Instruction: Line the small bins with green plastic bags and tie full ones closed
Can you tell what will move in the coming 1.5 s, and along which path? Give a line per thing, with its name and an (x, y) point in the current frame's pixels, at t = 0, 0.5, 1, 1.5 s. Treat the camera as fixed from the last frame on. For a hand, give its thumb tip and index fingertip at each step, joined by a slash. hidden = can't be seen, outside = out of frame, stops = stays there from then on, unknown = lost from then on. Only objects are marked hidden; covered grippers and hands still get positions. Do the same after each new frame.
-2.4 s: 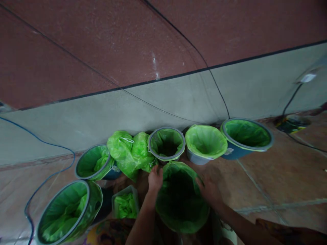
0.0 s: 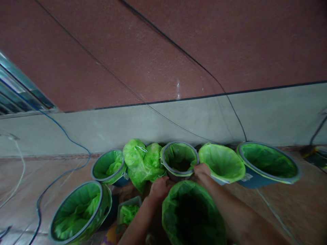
dark bin lined with green bag: (193, 214) (193, 214) (193, 214) (193, 224)
grey plastic bin rim ring: hidden (179, 161) (192, 210) (192, 216)

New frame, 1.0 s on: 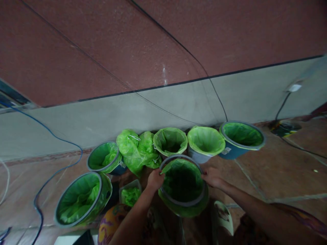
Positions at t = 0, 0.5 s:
left hand: (164, 175)/(164, 175) (161, 180)/(160, 181)

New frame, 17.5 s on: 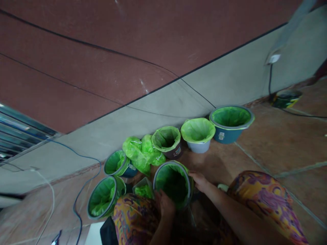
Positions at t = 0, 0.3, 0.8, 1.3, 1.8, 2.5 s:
grey plastic bin rim ring: (172, 184) (169, 186) (168, 189) stops
left hand: (171, 193)/(166, 186) (183, 178)/(183, 181) (182, 189)/(182, 188) (184, 189)/(183, 186) (183, 190)/(186, 185) (181, 189)/(184, 188)

